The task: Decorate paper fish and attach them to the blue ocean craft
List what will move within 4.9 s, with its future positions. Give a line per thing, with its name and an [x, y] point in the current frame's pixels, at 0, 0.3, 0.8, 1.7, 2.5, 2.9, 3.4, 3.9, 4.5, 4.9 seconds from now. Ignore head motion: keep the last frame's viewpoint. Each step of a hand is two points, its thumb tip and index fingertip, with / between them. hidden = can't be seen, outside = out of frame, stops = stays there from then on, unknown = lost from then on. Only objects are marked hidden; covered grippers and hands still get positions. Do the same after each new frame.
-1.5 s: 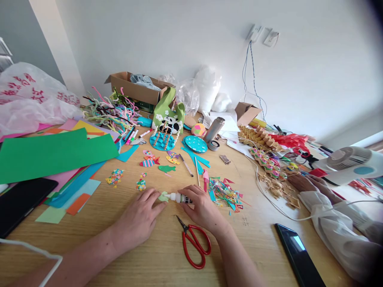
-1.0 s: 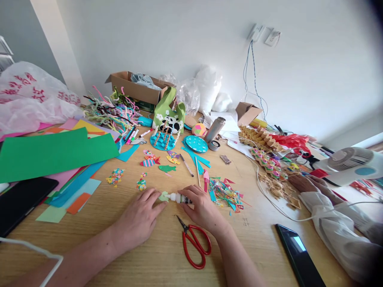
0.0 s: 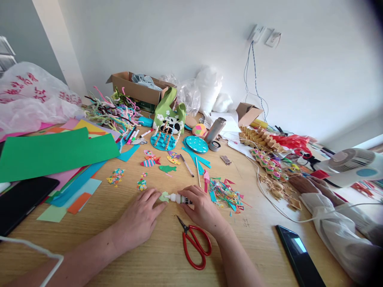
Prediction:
white glue bottle: [181, 199] [181, 198] [181, 196] [190, 188] [209, 181] [214, 181] [216, 179] [216, 179] [215, 180] [211, 188]
dark green paper fish: [168, 169] [168, 169] [168, 169] [168, 169] [168, 169] [168, 169] [168, 169] [170, 166] [179, 187] [178, 187]
left hand: [156, 214]/[167, 204] [156, 215]/[167, 204] [156, 215]/[168, 204] [155, 215]/[167, 204] [154, 216]/[166, 208] [153, 201]/[165, 194] [164, 169]/[166, 164] [163, 169]/[165, 168] [165, 188]/[174, 186] [171, 195]/[176, 190]
right hand: [183, 203]/[176, 195] [184, 202]/[176, 195] [184, 200]/[177, 192] [190, 192]/[187, 182] [211, 179]/[210, 172] [216, 177]/[213, 173] [219, 177]/[216, 172] [219, 177]/[216, 172] [218, 179]/[213, 173] [210, 192]/[207, 183]

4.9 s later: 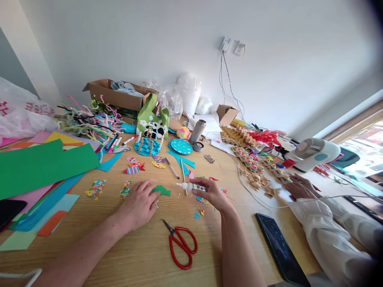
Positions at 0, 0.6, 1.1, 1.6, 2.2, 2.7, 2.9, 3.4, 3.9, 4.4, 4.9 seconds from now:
white glue bottle: [194, 187] [196, 192] [195, 192] [179, 191] [175, 192] stops
left hand: [156, 200]/[162, 194] [158, 202]/[163, 197] [158, 202]/[162, 197] [160, 203]/[162, 198] [160, 204]/[162, 198] [161, 204]/[161, 199] [161, 204]/[161, 199] [160, 203]/[161, 200] [160, 204]/[161, 200] [161, 203]/[162, 198] [147, 193]/[157, 189]
right hand: [192, 192]/[190, 183] [195, 195]/[194, 191] [194, 196]/[193, 193] [178, 195]/[176, 188] [175, 196]/[172, 190] [175, 198]/[171, 191] [175, 197]/[171, 193] [175, 197]/[170, 192] [175, 198]/[171, 193] [177, 196]/[174, 189] [175, 197]/[173, 189]

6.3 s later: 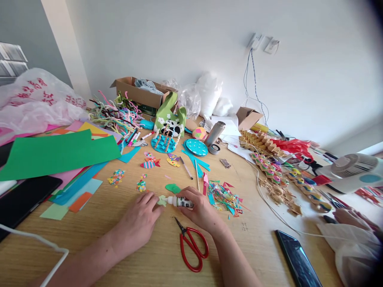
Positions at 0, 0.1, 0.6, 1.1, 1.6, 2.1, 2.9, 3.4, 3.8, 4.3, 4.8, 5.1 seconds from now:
white glue bottle: [181, 202] [181, 202] [181, 202] [180, 202] [181, 203] [196, 190] [210, 185] [211, 195] [209, 196] [196, 186] [181, 183] [177, 182]
red paper fish with striped side: [150, 164] [150, 164] [150, 164] [150, 164] [150, 164] [150, 164] [150, 164] [151, 161] [169, 180] [168, 179] [164, 179] [164, 179]
left hand: [155, 214]/[163, 210] [155, 215]/[163, 210] [156, 214]/[164, 211] [155, 214]/[163, 211] [155, 214]/[163, 211] [153, 214]/[164, 210] [147, 166]/[144, 162] [151, 163]/[151, 164] [161, 177]/[163, 182] [157, 180]/[163, 184] [155, 179]/[164, 183] [154, 179]/[162, 183]
right hand: [181, 207]/[176, 200] [181, 208]/[175, 200] [181, 208]/[176, 201] [182, 208]/[176, 200] [183, 208]/[176, 201] [193, 194]/[192, 188] [204, 188]/[206, 182] [210, 200]/[208, 191] [209, 203]/[206, 194] [194, 190]/[194, 184] [180, 187]/[178, 180] [177, 185]/[174, 179]

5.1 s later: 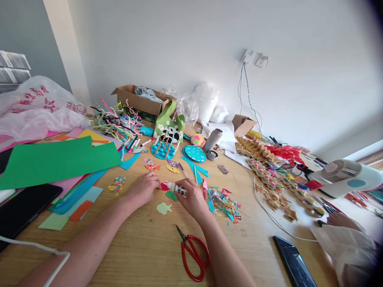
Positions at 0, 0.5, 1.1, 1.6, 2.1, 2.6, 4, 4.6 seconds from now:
white glue bottle: [177, 189] [176, 190] [177, 192] [177, 192] [176, 190] [192, 181] [211, 189] [214, 189]
left hand: [154, 186]/[161, 190] [156, 187]/[163, 191] [156, 188]/[164, 190] [155, 188]/[164, 190] [156, 188]/[165, 190] [156, 188]/[162, 191] [152, 169]/[148, 167] [153, 168]/[151, 165]
right hand: [177, 192]/[174, 186] [177, 195]/[173, 188] [176, 195]/[173, 189] [176, 195]/[173, 189] [176, 195]/[173, 189] [187, 183]/[188, 179] [206, 191]/[206, 186] [209, 191]/[209, 185]

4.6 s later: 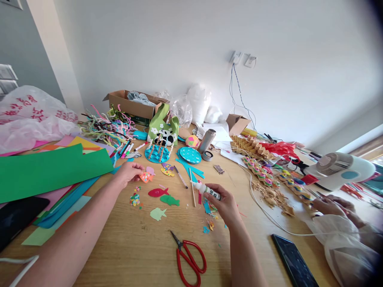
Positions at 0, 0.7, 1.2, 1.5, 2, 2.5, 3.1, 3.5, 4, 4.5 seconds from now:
white glue bottle: [208, 191] [214, 189] [206, 201] [206, 205] [205, 200] [185, 189] [182, 190] stops
orange paper fish: [145, 177] [170, 175] [172, 183] stops
left hand: [147, 173]/[144, 170] [167, 178]/[174, 179] [164, 185]/[168, 190] [163, 189]/[169, 191] [164, 190]/[169, 191] stops
right hand: [203, 193]/[204, 187] [209, 190]/[209, 185] [204, 207]/[202, 198] [206, 212]/[202, 202] [202, 205]/[200, 197] [183, 194]/[182, 187] stops

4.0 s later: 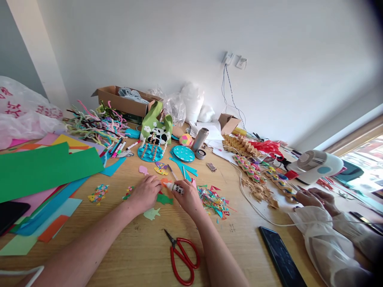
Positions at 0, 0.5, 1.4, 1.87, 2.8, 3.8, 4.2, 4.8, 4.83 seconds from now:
white glue bottle: [175, 187] [176, 187] [177, 188] [179, 185] [199, 202] [166, 173] [156, 176] stops
left hand: [159, 191]/[164, 189] [158, 191]/[164, 189] [158, 192]/[163, 190] [159, 190]/[164, 188] [144, 179]/[148, 179] [134, 184]/[145, 178] [137, 186]/[146, 181] stops
right hand: [175, 191]/[174, 185] [176, 191]/[174, 184] [176, 191]/[174, 185] [177, 188]/[177, 183] [199, 207]/[195, 199] [162, 177]/[162, 171] [155, 179]/[154, 173] stops

